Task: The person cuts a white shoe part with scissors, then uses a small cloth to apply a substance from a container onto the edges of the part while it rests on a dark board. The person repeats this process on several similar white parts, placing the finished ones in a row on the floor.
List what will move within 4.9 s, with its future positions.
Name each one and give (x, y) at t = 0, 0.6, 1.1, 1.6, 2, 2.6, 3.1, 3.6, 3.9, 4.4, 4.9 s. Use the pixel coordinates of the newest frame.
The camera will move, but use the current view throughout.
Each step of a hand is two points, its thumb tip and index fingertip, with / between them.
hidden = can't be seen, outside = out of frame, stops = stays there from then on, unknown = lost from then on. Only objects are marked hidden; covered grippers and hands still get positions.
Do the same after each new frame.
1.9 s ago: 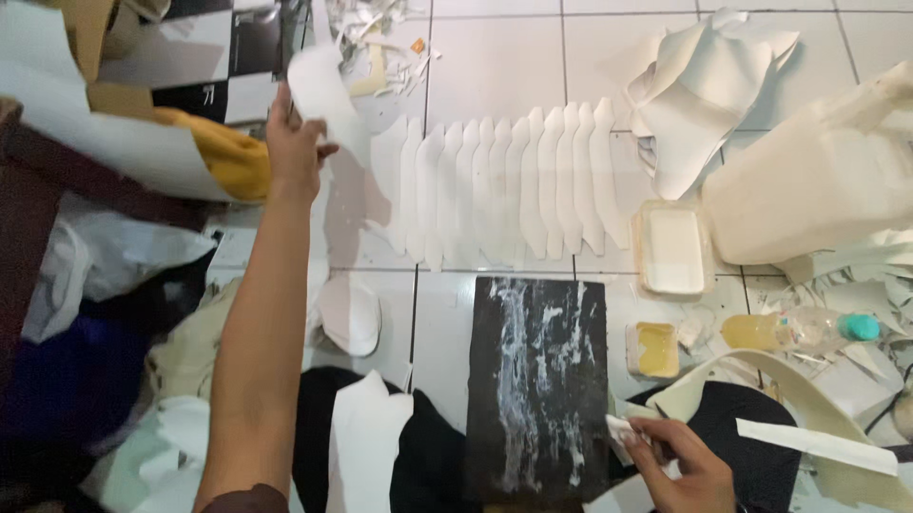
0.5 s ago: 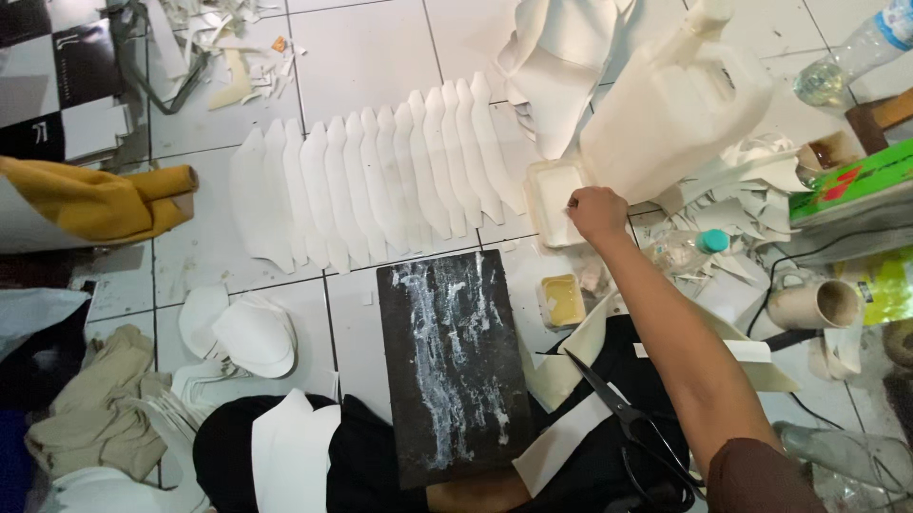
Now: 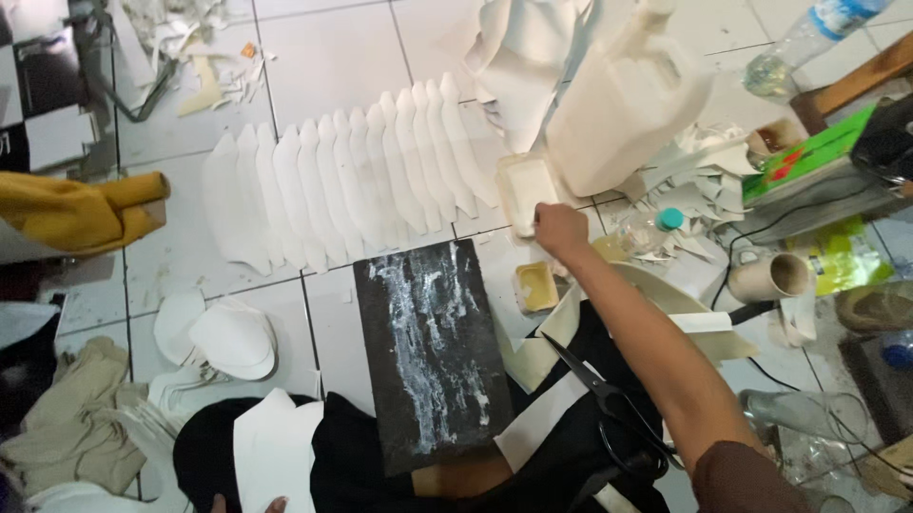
white shoe part: (272, 505) outside (366, 431) (373, 415) (373, 410) (366, 409) (368, 408) stops
small white cloth: (536, 221) (538, 226) (536, 225) (532, 217) (378, 307) (374, 328) (378, 332) (381, 354) (370, 289) (376, 303) (528, 203)
right hand: (539, 220)/(542, 218) (541, 226)/(543, 223) (535, 225)/(542, 227) (525, 221)/(529, 213) (384, 311)/(386, 299) (378, 332)/(379, 323) (377, 337)/(380, 332) (388, 357)/(383, 348) (375, 294)/(377, 290) (382, 311)/(383, 305) (528, 203)/(533, 201)

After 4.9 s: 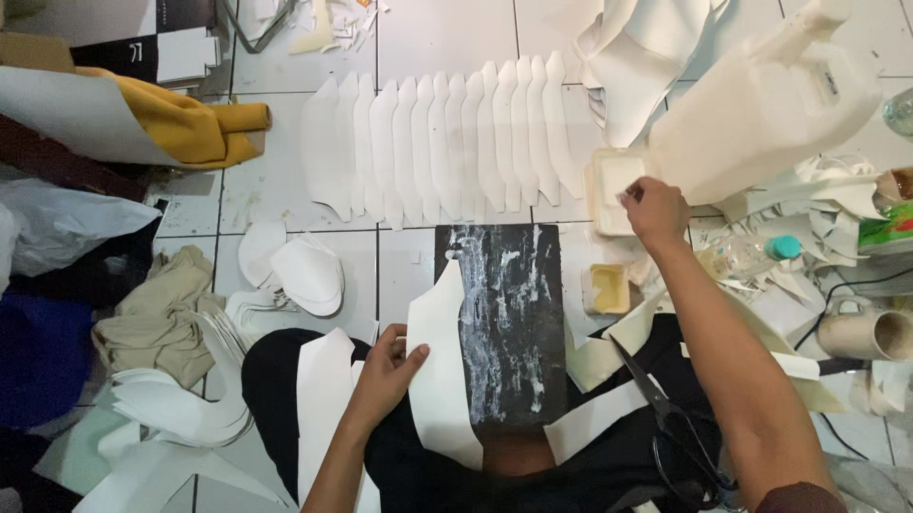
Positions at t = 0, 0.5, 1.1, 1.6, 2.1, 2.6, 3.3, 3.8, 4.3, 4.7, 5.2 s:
white shoe part: (438, 365) (433, 319) (444, 333) (439, 327) (440, 329) (441, 327) (441, 330) (442, 331) (446, 333) (435, 298) (435, 292)
small white cloth: (623, 197) (621, 205) (583, 215) (463, 249) (459, 313) (464, 369) (464, 371) (461, 312) (508, 321) (619, 207) (625, 223)
left hand: (427, 345)/(423, 333) (410, 288)/(395, 260) (443, 344)/(430, 298) (440, 339)/(428, 289) (443, 341)/(430, 287) (440, 350)/(431, 287) (441, 354)/(433, 289) (441, 354)/(433, 290) (445, 372)/(426, 326) (432, 352)/(423, 320) (446, 362)/(434, 320)
right hand: (623, 196)/(629, 195) (625, 206)/(629, 204) (579, 222)/(585, 208) (457, 258)/(462, 256) (464, 319)/(460, 315) (468, 371)/(466, 368) (468, 386)/(467, 385) (465, 330)/(464, 332) (544, 324)/(530, 317) (620, 208)/(622, 207) (625, 225)/(630, 221)

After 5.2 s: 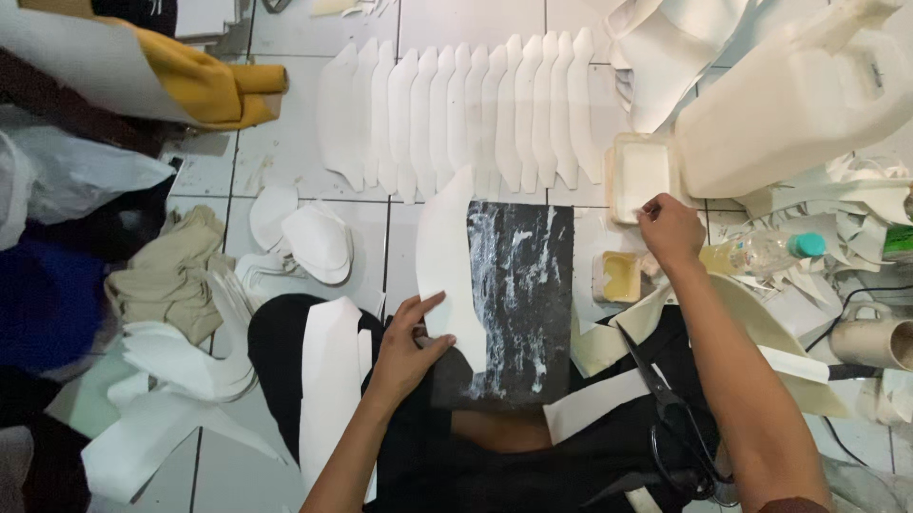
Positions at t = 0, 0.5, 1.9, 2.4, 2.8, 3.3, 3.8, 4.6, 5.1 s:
white shoe part: (444, 268) (443, 274) (442, 278) (444, 279) (445, 280) (443, 281) (383, 262) (318, 110) (319, 115)
small white cloth: (642, 212) (477, 325) (474, 312) (481, 341) (482, 320) (477, 375) (558, 353) (585, 356) (596, 347)
left hand: (450, 338)/(441, 295) (456, 348)/(443, 293) (458, 346)/(450, 283) (459, 345)/(452, 280) (458, 347)/(452, 282) (459, 351)/(451, 284) (385, 268)/(363, 214) (316, 142)/(296, 127) (314, 150)/(296, 139)
right hand: (642, 214)/(647, 211) (483, 333)/(481, 319) (480, 328)/(477, 318) (487, 358)/(486, 353) (481, 337)/(484, 332) (488, 383)/(481, 376) (562, 362)/(559, 352) (594, 357)/(593, 343) (605, 349)/(604, 342)

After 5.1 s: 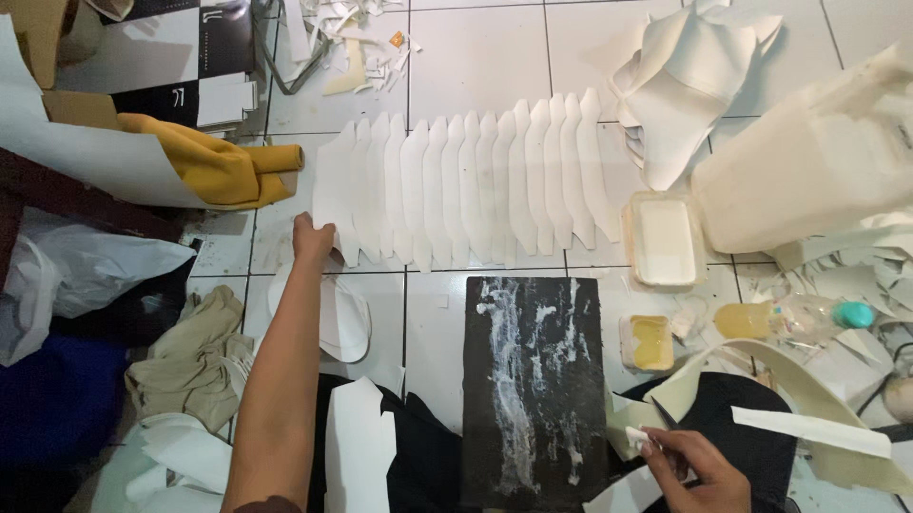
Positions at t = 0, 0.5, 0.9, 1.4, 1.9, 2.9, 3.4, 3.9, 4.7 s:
white shoe part: (357, 470) (357, 470) (367, 479) (359, 472) (389, 460) (450, 431) (455, 439) (464, 432) (477, 432)
small white cloth: (638, 440) (667, 400) (700, 406) (697, 407) (716, 411) (674, 259) (673, 257) (679, 275) (490, 325)
left hand: (331, 227)/(313, 216) (438, 345)/(456, 352) (385, 449)/(371, 427) (378, 453)/(318, 445) (401, 485)/(385, 446) (467, 409)/(471, 369) (471, 398)/(472, 362) (470, 400)/(468, 360) (467, 405)/(468, 359)
right hand: (648, 444)/(646, 434) (677, 409)/(679, 384) (704, 419)/(713, 396) (703, 416)/(710, 398) (722, 423)/(728, 404) (677, 261)/(679, 255) (674, 258)/(677, 257) (674, 281)/(678, 269) (489, 337)/(494, 331)

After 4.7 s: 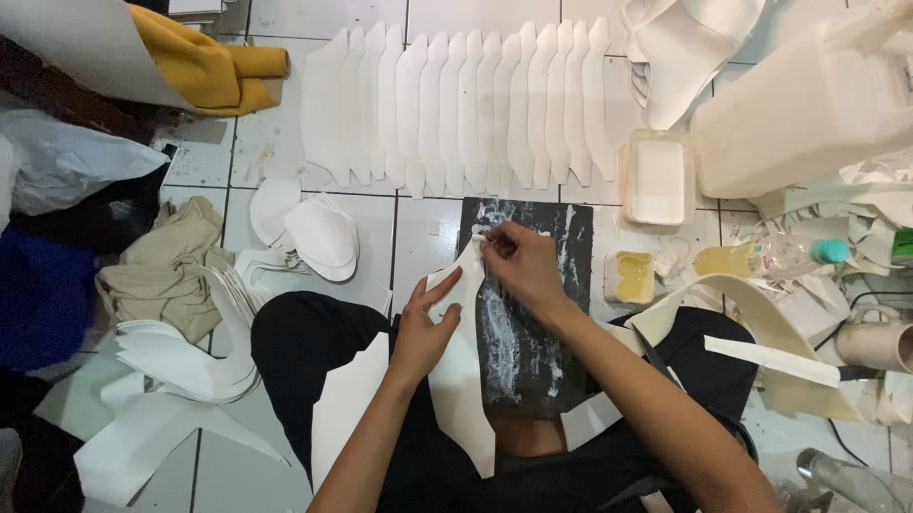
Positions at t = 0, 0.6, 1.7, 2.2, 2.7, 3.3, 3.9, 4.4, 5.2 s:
white shoe part: (455, 358) (457, 358) (455, 361) (452, 363) (451, 363) (450, 359) (454, 323) (455, 313) (456, 311)
small white cloth: (482, 238) (478, 269) (479, 272) (474, 288) (473, 245) (645, 191) (653, 195) (646, 208) (475, 329)
left hand: (456, 311)/(458, 269) (457, 310)/(459, 268) (458, 325)/(458, 266) (459, 337)/(460, 271) (458, 338)/(459, 270) (445, 357)/(415, 315) (453, 354)/(417, 293) (458, 350)/(453, 306) (461, 360)/(458, 298)
right hand: (481, 249)/(486, 246) (478, 276)/(483, 273) (474, 284)/(481, 279) (470, 307)/(478, 304) (471, 267)/(482, 264) (640, 197)/(645, 193) (654, 194)/(656, 197) (643, 212)/(650, 207) (477, 337)/(474, 328)

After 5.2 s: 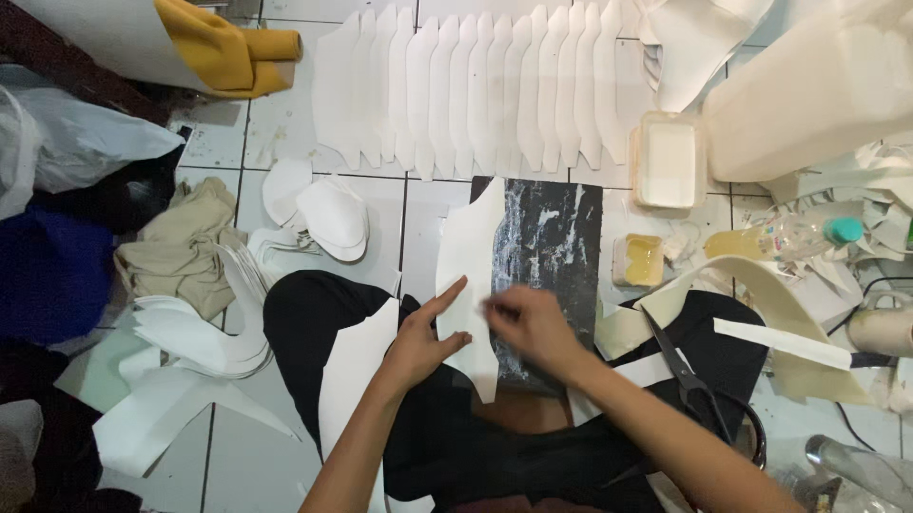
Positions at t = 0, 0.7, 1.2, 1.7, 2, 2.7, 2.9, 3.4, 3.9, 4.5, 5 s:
white shoe part: (465, 288) (456, 266) (460, 263) stops
small white cloth: (484, 306) (489, 270) (475, 278) (484, 341) (484, 336) (479, 373) (487, 329) (484, 306) (487, 355) (478, 300) (487, 365)
left hand: (470, 335)/(466, 275) (466, 327)/(462, 253) (469, 343)/(459, 286) (468, 341)/(463, 286) (466, 342)/(464, 287) (467, 343)/(467, 283) (466, 344)/(466, 283) (468, 344)/(469, 281) (469, 333)/(475, 280) (469, 327)/(466, 269) (466, 326)/(463, 269)
right hand: (485, 314)/(483, 306) (496, 285)/(493, 276) (480, 291)/(475, 287) (486, 356)/(483, 352) (481, 347)/(484, 352) (480, 393)/(477, 379) (490, 351)/(486, 344) (491, 320)/(484, 316) (490, 371)/(482, 367) (479, 313)/(479, 306) (481, 396)/(482, 375)

